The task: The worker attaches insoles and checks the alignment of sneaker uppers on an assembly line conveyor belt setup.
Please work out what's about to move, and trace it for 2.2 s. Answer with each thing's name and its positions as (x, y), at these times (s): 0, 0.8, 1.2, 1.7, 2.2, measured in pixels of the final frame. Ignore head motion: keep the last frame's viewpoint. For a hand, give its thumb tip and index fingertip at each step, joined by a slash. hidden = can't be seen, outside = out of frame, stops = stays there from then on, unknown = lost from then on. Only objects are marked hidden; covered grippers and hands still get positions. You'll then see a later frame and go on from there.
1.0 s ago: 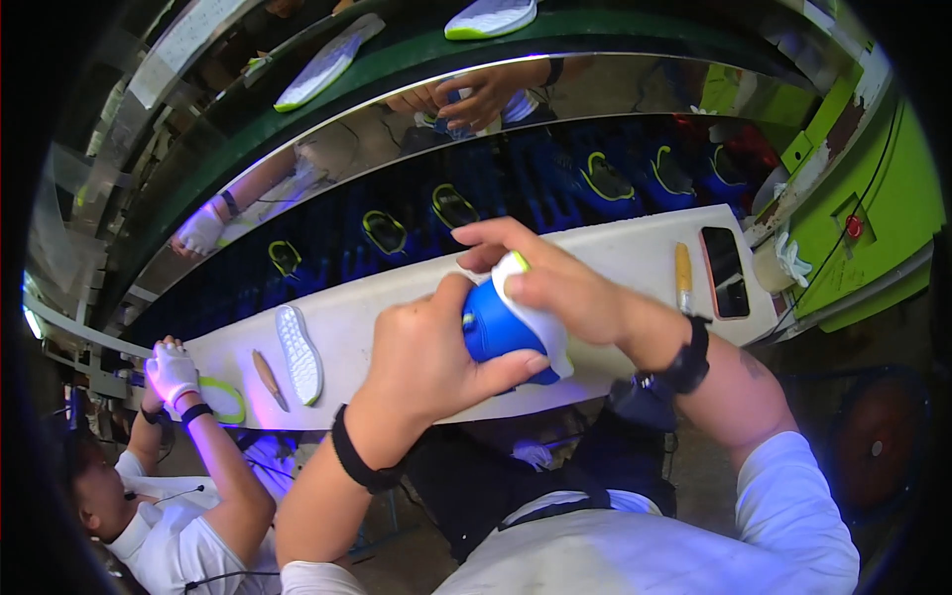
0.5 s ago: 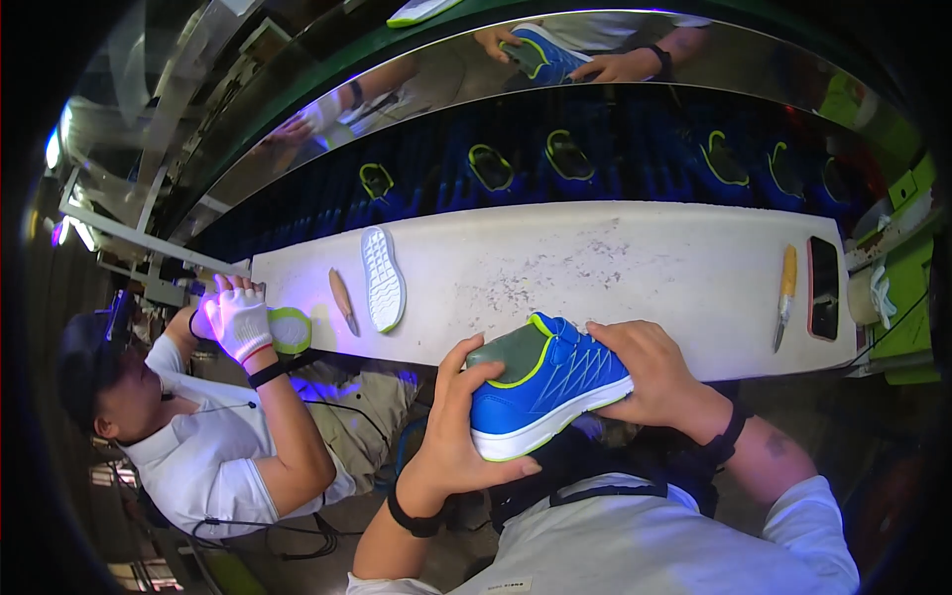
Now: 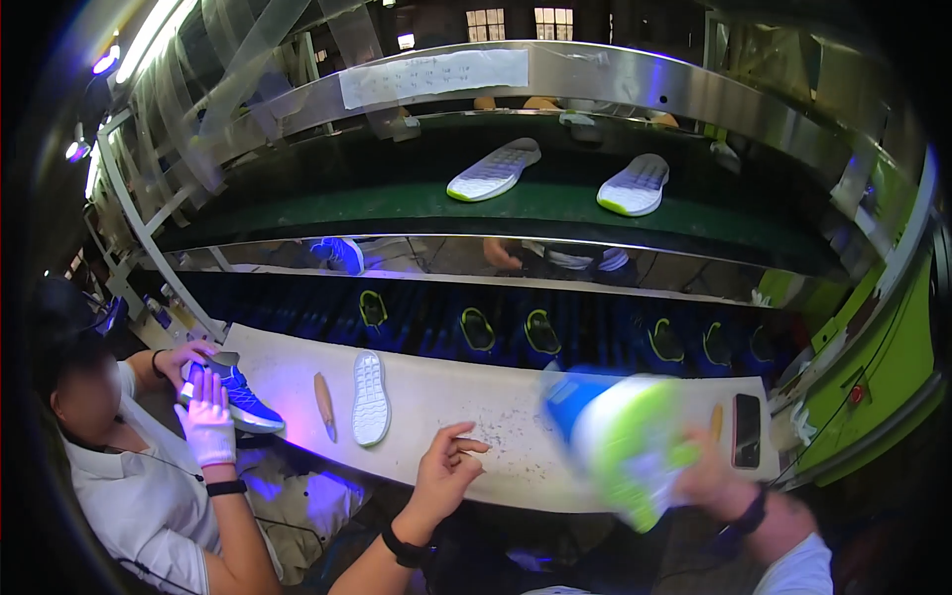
blue sneaker with white and lime sole: (617, 439) (718, 67) (718, 67) (718, 67) hidden
blue sneaker upper on a last: (541, 336) (541, 336) (541, 336) (555, 363) (549, 457)
left hand: (479, 462)/(471, 427) (510, 475)/(501, 461) (505, 475)/(499, 457) (512, 475)/(492, 439) (535, 489)/(518, 449)
right hand: (670, 470)/(653, 412) (576, 360)/(572, 333) (524, 361)/(542, 337) (596, 379)/(584, 356) (702, 492)/(692, 464)

